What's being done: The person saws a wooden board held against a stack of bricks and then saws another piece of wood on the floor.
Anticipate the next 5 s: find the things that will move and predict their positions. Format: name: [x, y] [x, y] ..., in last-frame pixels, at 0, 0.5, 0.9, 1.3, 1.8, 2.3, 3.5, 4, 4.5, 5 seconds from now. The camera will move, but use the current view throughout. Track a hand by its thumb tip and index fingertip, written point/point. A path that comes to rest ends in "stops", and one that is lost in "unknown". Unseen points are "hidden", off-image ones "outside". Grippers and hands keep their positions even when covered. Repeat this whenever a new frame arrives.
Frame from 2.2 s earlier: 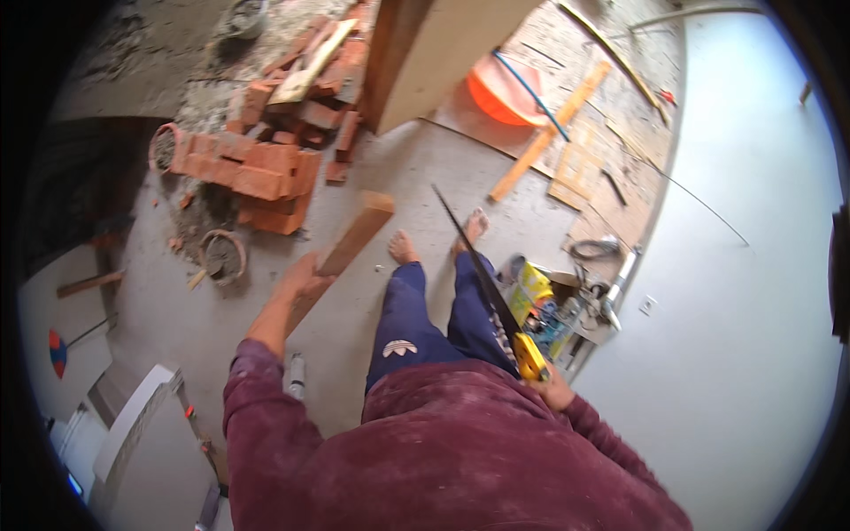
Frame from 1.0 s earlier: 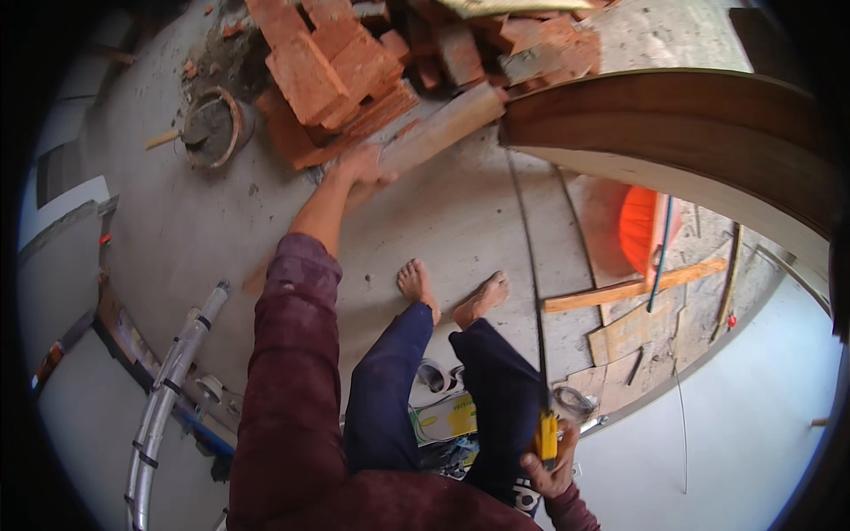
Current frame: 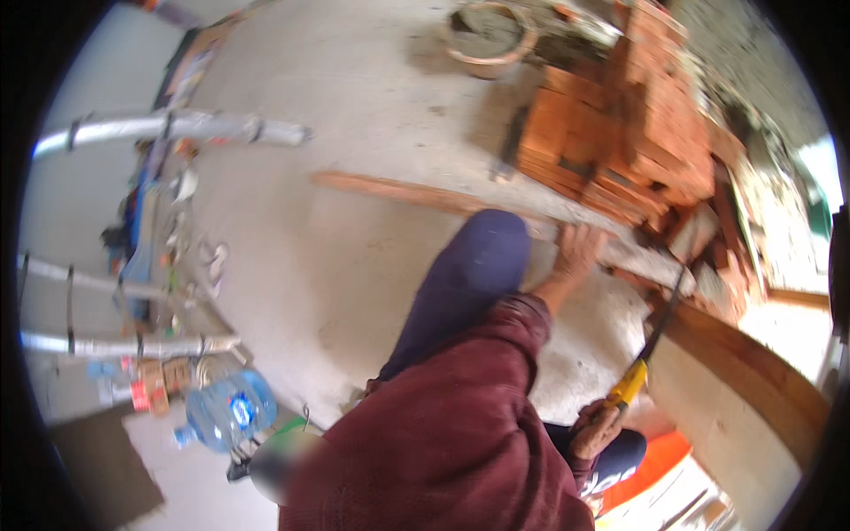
long wooden board: [531, 224] [524, 217] [532, 219] [544, 216] [544, 219] [540, 216] [423, 139] [446, 191] [411, 188] [424, 185]
hand saw with yellow handle: [648, 350] [610, 368] [604, 363] [609, 350] [617, 349] [610, 344] [552, 286] [520, 217] [516, 206] [510, 185]
left hand: [596, 242]/[596, 237] [602, 251]/[596, 223] [616, 254]/[601, 234] [626, 235]/[599, 223] [620, 231]/[595, 225] [625, 236]/[595, 226] [449, 89]/[442, 97] [474, 142]/[462, 160] [475, 137]/[460, 158] [487, 136]/[472, 152]
right hand: [609, 400]/[605, 391] [578, 430]/[574, 414] [579, 416]/[576, 405] [589, 402]/[584, 395] [610, 408]/[592, 400] [595, 401]/[580, 394] [572, 404]/[556, 363] [555, 283]/[544, 288] [545, 259]/[544, 269] [543, 229]/[544, 246]

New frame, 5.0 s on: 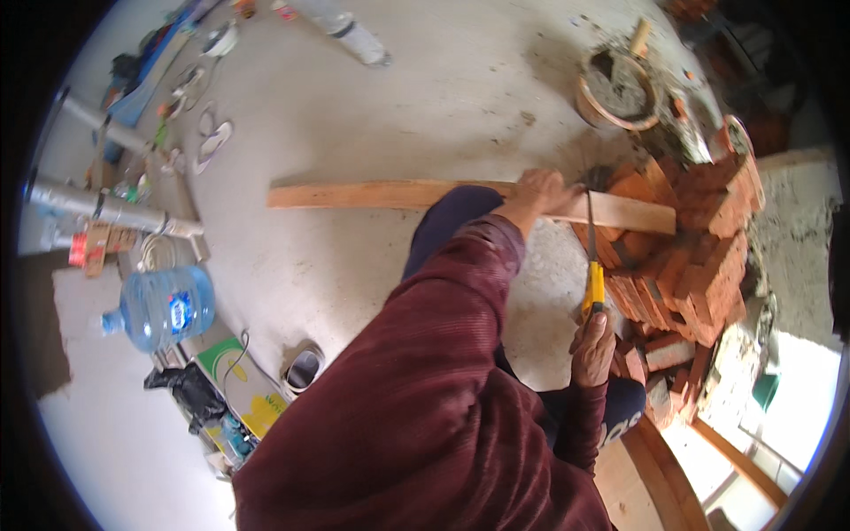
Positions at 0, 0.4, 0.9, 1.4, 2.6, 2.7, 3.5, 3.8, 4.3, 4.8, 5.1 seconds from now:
long wooden board: [494, 189] [493, 188] [485, 185] [486, 185] [479, 189] [477, 189] [473, 188] [494, 188] [490, 188] [484, 193] [481, 183]
hand saw with yellow handle: [592, 258] [585, 247] [586, 220] [588, 220] [580, 318] [579, 298] [575, 260] [588, 233] [589, 235] [584, 267] [579, 199]
left hand: [581, 187]/[554, 187] [578, 183]/[547, 187] [571, 177]/[541, 179] [571, 180]/[541, 183] [542, 187]/[541, 185] [544, 186]/[543, 184] [547, 180]/[535, 180] [563, 183]/[549, 185] [561, 180]/[549, 181] [556, 187]/[542, 187] [553, 195]/[542, 175]
right hand: [603, 316]/[586, 321] [590, 304]/[581, 301] [600, 271]/[588, 276] [597, 278]/[588, 280] [584, 369]/[573, 363] [587, 349]/[575, 344] [579, 325]/[574, 325] [594, 290]/[586, 291] [600, 290]/[591, 291] [597, 315]/[583, 319] [589, 238]/[577, 246]

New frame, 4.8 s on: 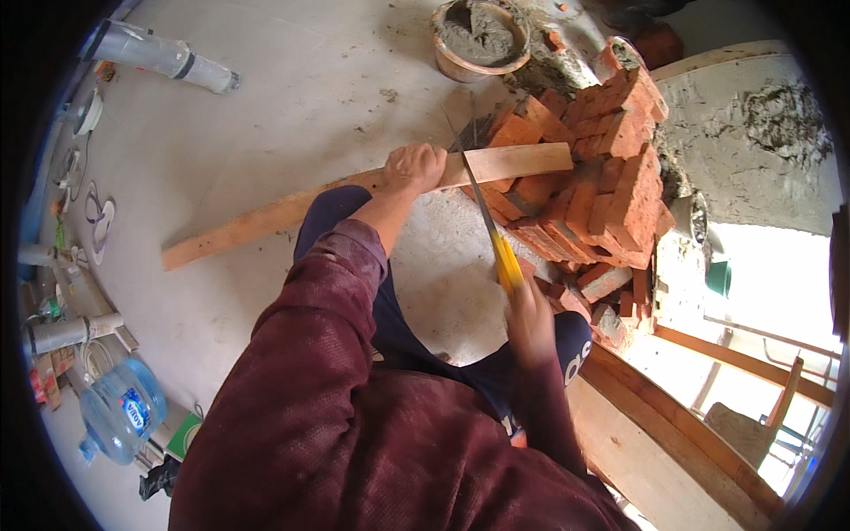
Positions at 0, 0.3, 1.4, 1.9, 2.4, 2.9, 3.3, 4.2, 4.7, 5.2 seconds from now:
hand saw with yellow handle: [493, 231] [471, 161] [477, 179] [483, 167] [478, 171] [515, 310] [479, 198] [513, 318] [503, 278] [469, 180]
left hand: [445, 154]/[431, 157] [444, 163]/[429, 145] [430, 191]/[430, 159] [435, 191]/[433, 160] [435, 182]/[430, 156] [444, 155]/[427, 167] [432, 154]/[423, 165] stops
right hand: [520, 277]/[507, 283] [491, 199]/[481, 210] [498, 235]/[494, 233] [501, 216]/[494, 221] [500, 220]/[489, 226] [535, 364]/[525, 362] [510, 257]/[498, 267] [527, 377]/[517, 377] [529, 337]/[515, 342] [486, 226]/[475, 227]

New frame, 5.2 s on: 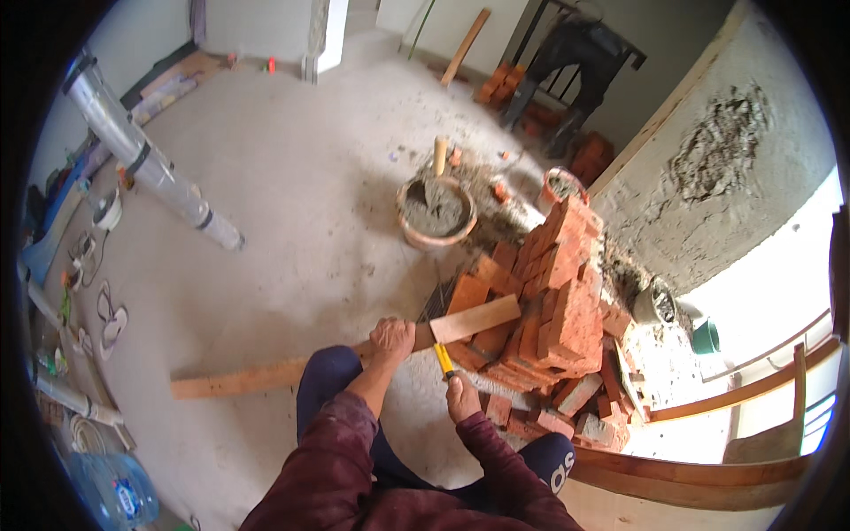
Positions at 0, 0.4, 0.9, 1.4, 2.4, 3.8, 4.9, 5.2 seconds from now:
hand saw with yellow handle: [437, 344] [492, 449] [473, 424] [460, 404] [444, 356] [453, 390] [463, 390] [456, 364]
right hand: [454, 378]/[447, 381] [513, 488]/[501, 490] [496, 463]/[486, 468] [485, 448]/[481, 449] [470, 405]/[467, 409] [479, 425]/[474, 427] [495, 426]/[484, 435] [489, 406]/[484, 410]

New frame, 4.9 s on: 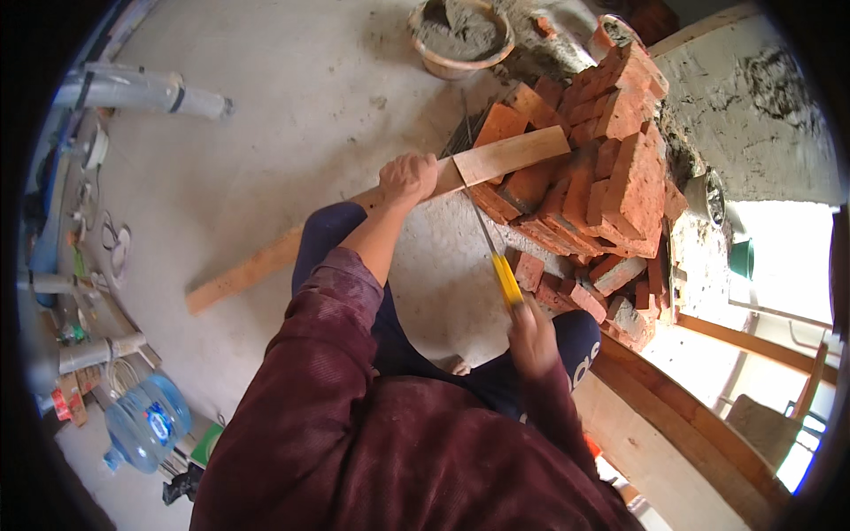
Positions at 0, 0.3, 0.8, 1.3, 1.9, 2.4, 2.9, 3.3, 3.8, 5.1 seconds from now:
long wooden board: [369, 200] [377, 201] [371, 203] [376, 206] [378, 203] [377, 199] [378, 200] [383, 196] stops
hand saw with yellow handle: [493, 250] [485, 213] [500, 261] [524, 311] [516, 284] [526, 321] [524, 313] [477, 185] [480, 177] [541, 272]
right hand: [528, 305]/[513, 311] [523, 275]/[516, 277] [523, 309]/[516, 307] [552, 349]/[534, 350] [545, 320]/[527, 327] [562, 376]/[540, 378] [552, 362]/[534, 368] [516, 242]/[505, 252] [506, 215]/[496, 226] [569, 309]/[551, 309]

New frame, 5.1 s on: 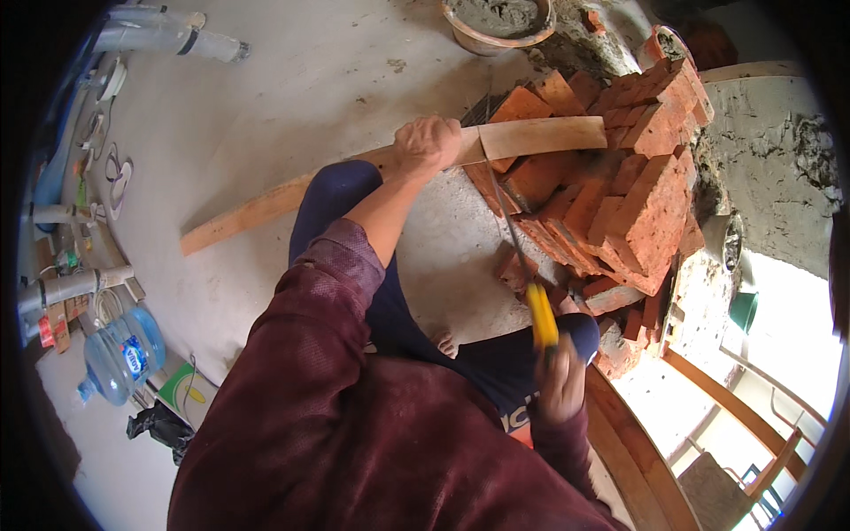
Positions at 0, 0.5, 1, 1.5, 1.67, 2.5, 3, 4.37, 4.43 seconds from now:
long wooden board: [382, 159] [390, 159] [394, 158] [392, 157] [388, 161] [363, 186] [361, 189] [369, 187] [372, 185]
hand saw with yellow handle: [527, 276] [530, 303] [522, 257] [509, 202] [532, 302] [468, 177] [503, 282] [488, 225] [484, 201]
left hand: [445, 133]/[439, 140] [457, 126]/[449, 137] [458, 123]/[450, 134] [456, 128]/[451, 131] [451, 138]/[446, 142] [429, 138]/[418, 151] [422, 144]/[411, 156] [422, 151]/[415, 157] [432, 145]/[424, 153]
right hand: [547, 324]/[530, 318] [554, 363]/[533, 357] [544, 326]/[528, 326] [535, 271]/[525, 270] [560, 366]/[535, 361] [491, 227]/[484, 230] [533, 346]/[520, 345] [527, 344]/[523, 336] [499, 268]/[512, 245]

